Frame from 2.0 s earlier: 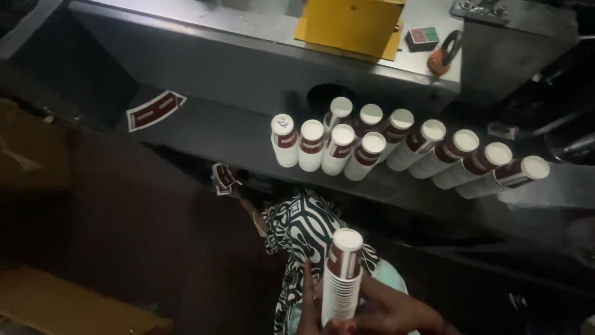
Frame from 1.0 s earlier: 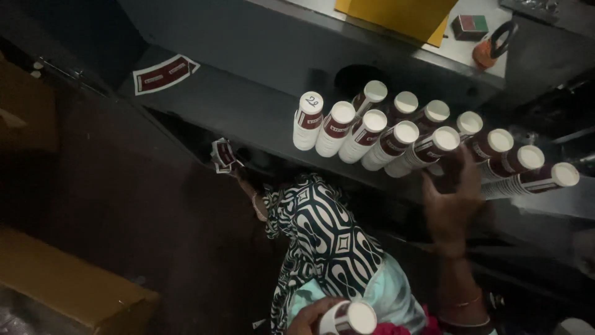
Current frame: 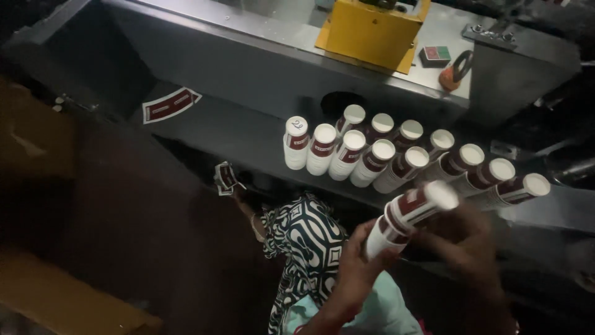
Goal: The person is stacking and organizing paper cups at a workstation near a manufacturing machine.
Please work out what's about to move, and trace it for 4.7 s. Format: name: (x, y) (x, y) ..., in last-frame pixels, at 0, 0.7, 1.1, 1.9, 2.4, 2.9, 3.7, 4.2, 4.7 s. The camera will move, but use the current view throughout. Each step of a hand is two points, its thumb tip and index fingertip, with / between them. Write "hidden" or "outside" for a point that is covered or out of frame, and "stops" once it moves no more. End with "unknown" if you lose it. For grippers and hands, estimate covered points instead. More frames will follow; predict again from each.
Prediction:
stack of maroon and white paper cups: (412, 212) (441, 190) (430, 182) stops
short stack of paper cups: (381, 244) (390, 242) (388, 240) (392, 243) outside (530, 158) (517, 165) stops
clear plastic sleeve: hidden hidden hidden hidden hidden hidden outside (451, 329) (434, 297)
left hand: (396, 249)/(387, 222) (397, 256)/(391, 228) (405, 256)/(381, 223) (404, 258)/(390, 225) (413, 272)/(413, 236) (408, 266)/(406, 246) (429, 296)/(431, 285) (449, 325)/(439, 317) (429, 303)/(431, 290)
right hand: (420, 228)/(431, 197) (414, 206)/(439, 191) (421, 212)/(449, 192) (433, 214)/(467, 195) (546, 222)/(583, 213) (555, 170)/(573, 156) outside (457, 324)/(459, 303) (437, 294)/(453, 262)

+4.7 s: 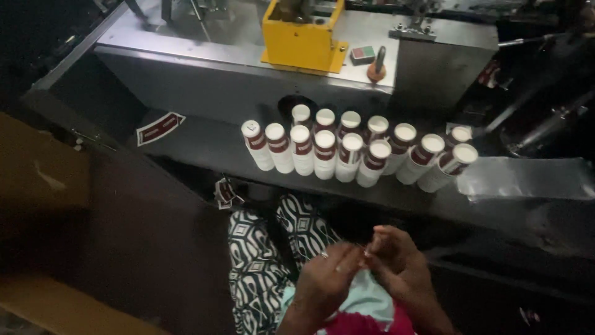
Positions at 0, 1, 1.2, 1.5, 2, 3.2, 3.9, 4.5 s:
stack of maroon and white paper cups: (448, 167) (448, 167) (448, 167) (448, 167) (447, 210) (362, 264) (359, 273) hidden
clear plastic sleeve: (363, 261) (386, 286) (394, 283) (452, 239) (426, 212) (352, 286) (348, 293) (353, 282)
left hand: (358, 266)/(359, 254) (380, 273)/(378, 273) (384, 267)/(383, 267) (445, 219)/(444, 220) (424, 202)/(421, 199) (360, 245)/(358, 244) (357, 242)/(357, 241) (372, 247)/(375, 243)
right hand: (370, 259)/(379, 227) (396, 282)/(398, 291) (407, 274)/(409, 284) (465, 212)/(468, 212) (443, 204)/(441, 203) (397, 249)/(393, 254) (395, 252)/(394, 264) (360, 296)/(363, 287)

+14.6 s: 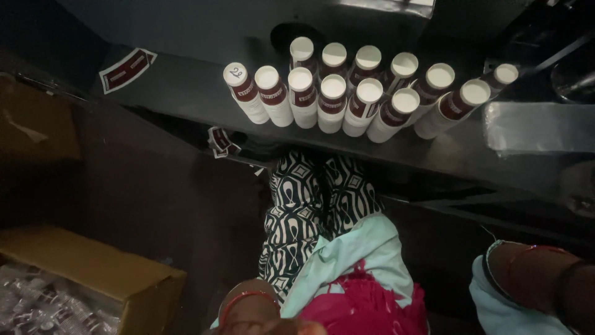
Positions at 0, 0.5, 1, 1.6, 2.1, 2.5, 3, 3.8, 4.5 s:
clear plastic sleeve: hidden hidden (567, 131) (583, 119) outside (411, 232) (394, 216) (404, 216) (375, 233)

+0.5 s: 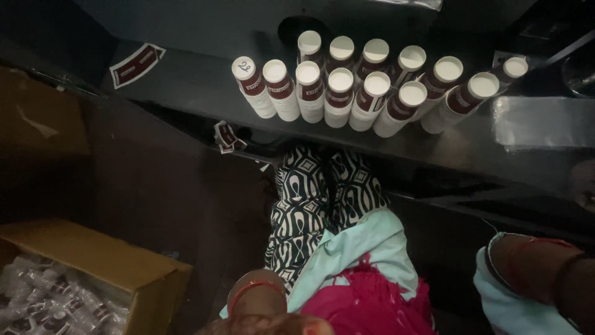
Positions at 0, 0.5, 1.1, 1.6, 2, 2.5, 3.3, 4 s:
clear plastic sleeve: hidden (569, 125) (586, 113) outside (409, 229) (391, 212) (401, 213) (374, 230)

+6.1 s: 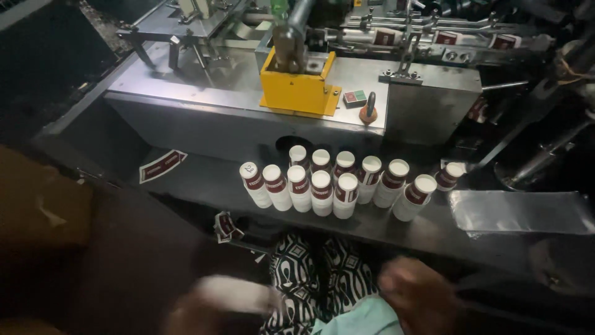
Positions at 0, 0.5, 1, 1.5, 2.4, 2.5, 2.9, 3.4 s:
clear plastic sleeve: (521, 212) (521, 212) (521, 212) (531, 208) (367, 274) (365, 272) (357, 279) (349, 288)

